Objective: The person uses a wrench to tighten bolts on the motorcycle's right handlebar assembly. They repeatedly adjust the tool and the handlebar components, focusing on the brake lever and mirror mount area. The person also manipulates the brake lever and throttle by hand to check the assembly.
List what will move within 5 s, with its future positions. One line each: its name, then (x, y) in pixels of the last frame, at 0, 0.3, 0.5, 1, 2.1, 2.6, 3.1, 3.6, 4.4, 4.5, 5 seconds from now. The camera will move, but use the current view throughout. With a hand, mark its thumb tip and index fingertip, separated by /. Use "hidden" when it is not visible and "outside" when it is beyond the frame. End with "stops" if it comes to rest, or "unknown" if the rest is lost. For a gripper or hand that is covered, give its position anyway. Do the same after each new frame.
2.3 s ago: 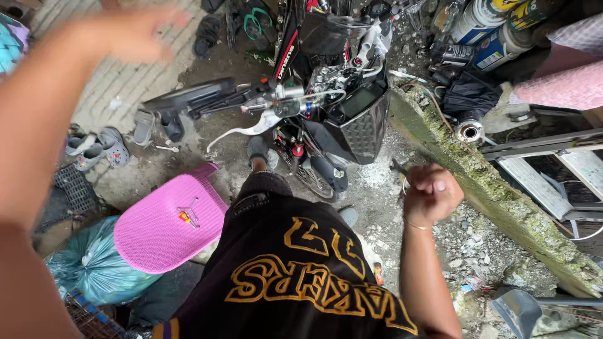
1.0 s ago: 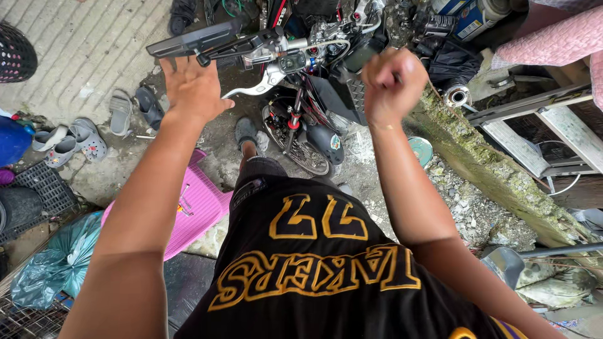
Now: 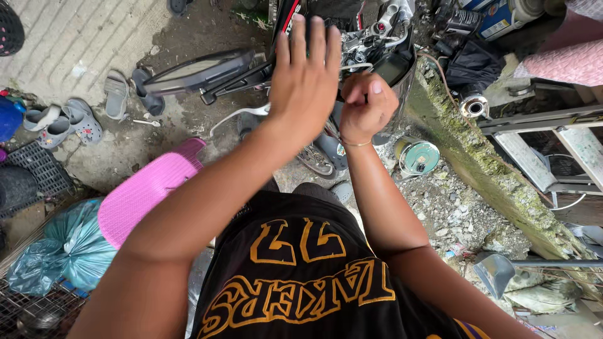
small silver wrench: hidden hidden hidden hidden hidden hidden hidden hidden (380, 125) (384, 167) (341, 213)
motorcycle handlebar with mirrors: (356, 42) (347, 47) (349, 49) (350, 41) (344, 56) (349, 41) (347, 38) (351, 40) (331, 69) (331, 69) (340, 62)
silver brake lever: (240, 112) (240, 112) (240, 112) (240, 112) (240, 112) (240, 112) (240, 112) (240, 112) (240, 112) (240, 112) (264, 112)
left hand: (327, 68)/(329, 28) (307, 91)/(309, 62) (305, 95)/(311, 69) (305, 83)/(314, 68) (315, 143)/(319, 132) (320, 141)/(318, 135) (315, 140)/(311, 131) (318, 144)/(316, 134) (334, 154)/(329, 147) (302, 158)/(295, 153) (239, 123)/(221, 72)
right hand: (379, 82)/(355, 100) (359, 68)/(347, 92) (349, 69)/(344, 94) (344, 64)/(342, 89) (359, 72)/(350, 89) (358, 74)/(349, 82) (352, 71)/(347, 93) (350, 68)/(347, 93) (419, 160)/(407, 157) (446, 199)/(426, 191) (359, 210)/(356, 215)

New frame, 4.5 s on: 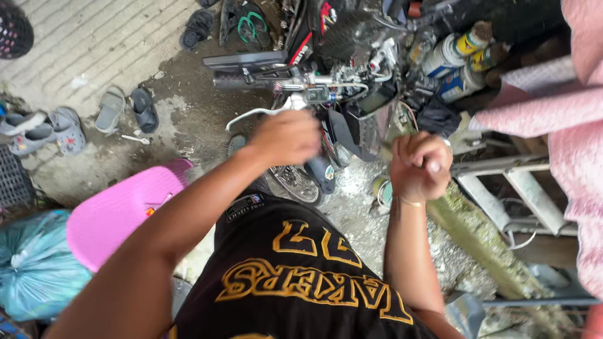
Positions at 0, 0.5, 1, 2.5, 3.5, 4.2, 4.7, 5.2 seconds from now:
small silver wrench: (386, 144) (337, 203) hidden (169, 186) (173, 203) (177, 206) (176, 200) (176, 200)
motorcycle handlebar with mirrors: (347, 73) (346, 79) (329, 75) (356, 66) (338, 74) (335, 77) (351, 58) (357, 60)
silver brake lever: (261, 111) (281, 113) (279, 112) (279, 103) (273, 106) (276, 103) (280, 107) (297, 118)
left hand: (312, 148)/(307, 143) (257, 119)/(250, 75) (247, 104)/(260, 82) (257, 87)/(256, 106) (263, 87)/(253, 95) (265, 91)/(256, 98) (266, 84)/(262, 109) (258, 102)/(253, 118)
right hand: (435, 163)/(418, 164) (357, 199)/(353, 207) (283, 176)/(281, 180) (160, 177)/(150, 181) (189, 231)/(186, 228) (179, 191)/(179, 206) (145, 173)/(144, 190) (125, 144)/(127, 163)

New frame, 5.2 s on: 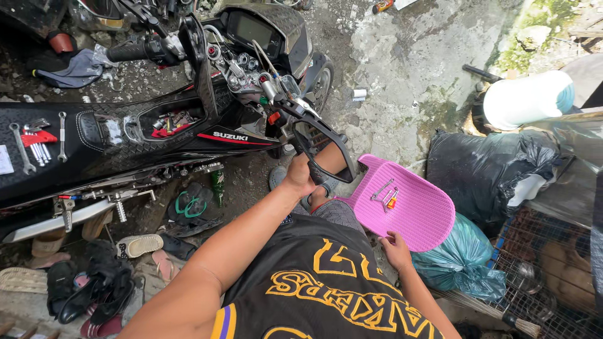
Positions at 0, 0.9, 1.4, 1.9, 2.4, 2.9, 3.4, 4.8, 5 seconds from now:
motorcycle handlebar with mirrors: (236, 71) (242, 68) (248, 61) (249, 61) (252, 61) (253, 61) (250, 61) (255, 67) (258, 67)
silver brake lever: (309, 109) (313, 123) (318, 120) (317, 123) (321, 121) (321, 122) (312, 125) stops
left hand: (311, 150)/(323, 148) (314, 146)/(325, 142) (307, 148)/(325, 140) (308, 143)/(322, 136) (308, 150)/(325, 140) (310, 143)/(327, 136) (305, 145)/(318, 148) (302, 148)/(315, 149) (299, 147)/(315, 148)
right hand: (378, 235)/(387, 229) (373, 204)/(380, 196) (384, 157)/(385, 145) (361, 147)/(353, 134) (372, 139)/(365, 125) (366, 142)/(360, 128) (374, 145)/(367, 130) (386, 143)/(380, 128) (384, 144)/(378, 128)

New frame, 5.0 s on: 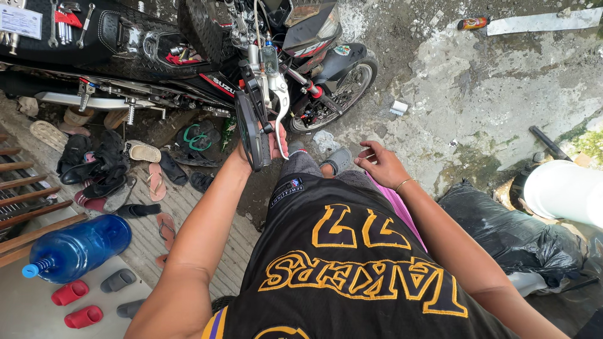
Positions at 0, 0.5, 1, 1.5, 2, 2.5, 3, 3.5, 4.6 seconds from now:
motorcycle handlebar with mirrors: (247, 28) (243, 25) (242, 24) (240, 21) (237, 23) (231, 24) (237, 17) (237, 18) (242, 1)
left hand: (260, 124)/(279, 133) (264, 117)/(287, 130) (260, 121)/(289, 128) (266, 118)/(288, 129) (269, 119)/(289, 126) (268, 125)/(287, 129) (271, 123)/(291, 126) (270, 126)/(289, 131) (285, 136)/(256, 118)
right hand: (356, 161)/(362, 144) (351, 164)/(358, 150) (352, 178)/(362, 166) (346, 181)/(358, 170) (340, 178)/(354, 163) (334, 175)/(351, 158) (266, 170)/(318, 123) (315, 170)/(355, 129) (412, 118)/(433, 73)

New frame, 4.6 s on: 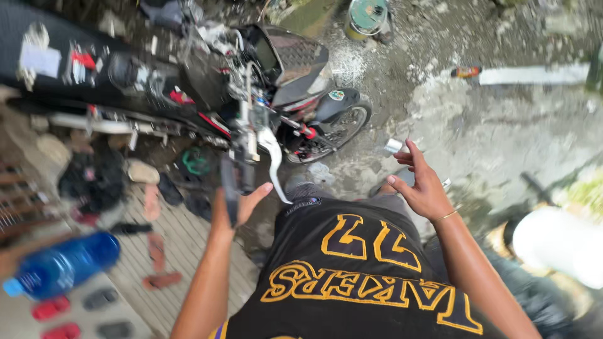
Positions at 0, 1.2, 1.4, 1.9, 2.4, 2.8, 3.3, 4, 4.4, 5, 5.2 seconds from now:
motorcycle handlebar with mirrors: (237, 66) (242, 78) stops
left hand: (268, 186)/(243, 166) (276, 187)/(229, 175) (275, 187)/(236, 176) (277, 184)/(240, 176) (281, 184)/(236, 172) (281, 185)/(239, 176) (274, 183)/(238, 173) (274, 186)/(238, 179) (273, 187)/(241, 179) (272, 184)/(236, 175) (273, 183)/(235, 173)
right hand: (388, 180)/(408, 140) (443, 99)/(436, 65) (422, 90)/(416, 56) (398, 88)/(391, 57) (400, 88)/(393, 58) (390, 96)/(380, 68) (393, 100)/(383, 72) (398, 105)/(390, 76) (399, 107)/(391, 79) (355, 139)/(335, 109) (325, 151)/(302, 120)

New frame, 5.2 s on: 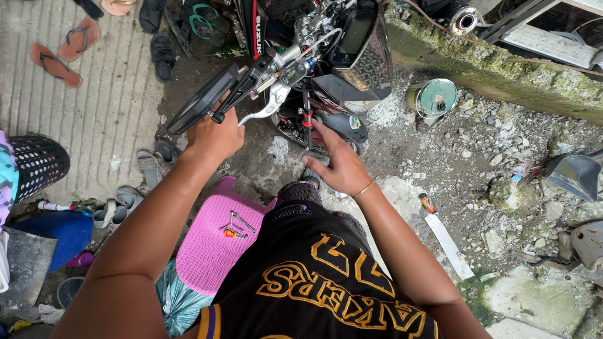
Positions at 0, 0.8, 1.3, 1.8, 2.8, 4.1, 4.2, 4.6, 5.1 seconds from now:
left hand: (240, 130)/(222, 87) (236, 130)/(224, 87) (237, 128)/(225, 84) (238, 127)/(223, 81) (244, 138)/(228, 106) (227, 137)/(209, 97) stops
right hand: (303, 161)/(315, 121) (285, 135)/(302, 88) (284, 132)/(299, 87) (285, 131)/(300, 87) (288, 133)/(297, 94) (317, 174)/(315, 157) (318, 176)/(316, 159) (320, 176)/(318, 161) (318, 178)/(319, 163)

